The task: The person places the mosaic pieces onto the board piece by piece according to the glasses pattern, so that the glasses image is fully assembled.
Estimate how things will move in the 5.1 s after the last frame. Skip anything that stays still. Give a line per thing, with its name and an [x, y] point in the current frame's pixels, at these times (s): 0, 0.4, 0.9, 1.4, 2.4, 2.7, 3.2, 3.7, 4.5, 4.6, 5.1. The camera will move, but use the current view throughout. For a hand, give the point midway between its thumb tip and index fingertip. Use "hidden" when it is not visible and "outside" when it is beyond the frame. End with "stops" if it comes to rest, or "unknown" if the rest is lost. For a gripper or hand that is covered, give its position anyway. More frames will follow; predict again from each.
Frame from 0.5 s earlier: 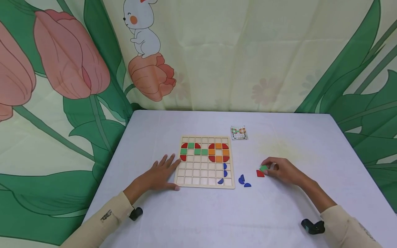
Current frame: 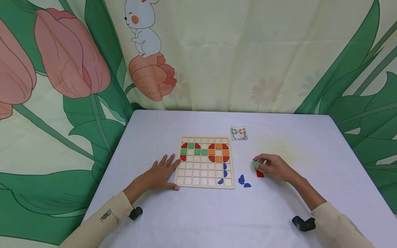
green square mosaic tile: [256, 164] [239, 160] [216, 157] [201, 155] [189, 158] stops
right hand: [257, 165] [241, 162] [218, 159] [203, 157] [192, 159] [192, 159] [193, 158] [218, 158] [259, 172] stops

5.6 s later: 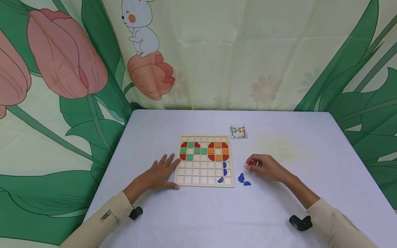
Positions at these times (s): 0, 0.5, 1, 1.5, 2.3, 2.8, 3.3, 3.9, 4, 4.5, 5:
red quarter-circle mosaic tile: [251, 163] [234, 162] [216, 160] [205, 156] [197, 157] stops
right hand: [249, 168] [235, 165] [218, 162] [207, 157] [197, 158] [197, 159] [199, 158] [229, 168] [235, 171] [244, 177] [243, 178]

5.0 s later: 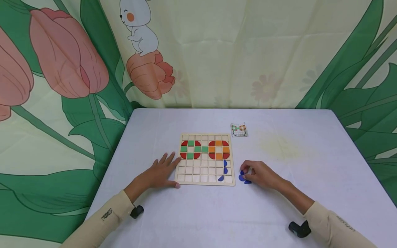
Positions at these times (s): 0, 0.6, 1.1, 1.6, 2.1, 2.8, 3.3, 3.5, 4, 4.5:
blue semicircle mosaic tile: [243, 173] [237, 167] [215, 164] [194, 162] [185, 162] stops
right hand: [244, 176] [237, 170] [216, 167] [196, 164] [186, 164] [184, 164] [185, 163] [191, 162] [227, 168] [240, 180]

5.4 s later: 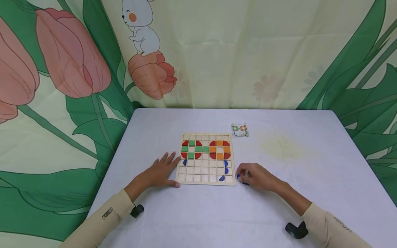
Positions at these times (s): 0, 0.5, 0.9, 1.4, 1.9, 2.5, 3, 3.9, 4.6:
blue semicircle mosaic tile: [239, 176] [231, 169] [220, 167] [209, 165] [197, 166] [185, 169] stops
right hand: [240, 179] [232, 173] [221, 170] [210, 168] [198, 169] [185, 171] [184, 170] [188, 170] [244, 173]

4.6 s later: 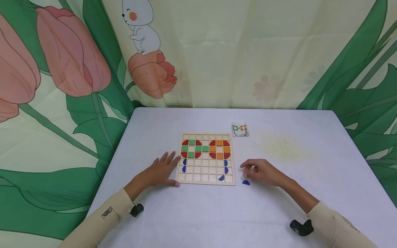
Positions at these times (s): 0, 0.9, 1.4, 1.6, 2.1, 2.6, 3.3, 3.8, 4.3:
blue semicircle mosaic tile: [246, 183] [243, 178] [231, 175] [223, 175] [204, 175] [191, 175] [188, 177] [190, 179] [190, 180]
right hand: [244, 173] [244, 182] [230, 180] [222, 181] [205, 178] [191, 178] [190, 179] [190, 183] [190, 183]

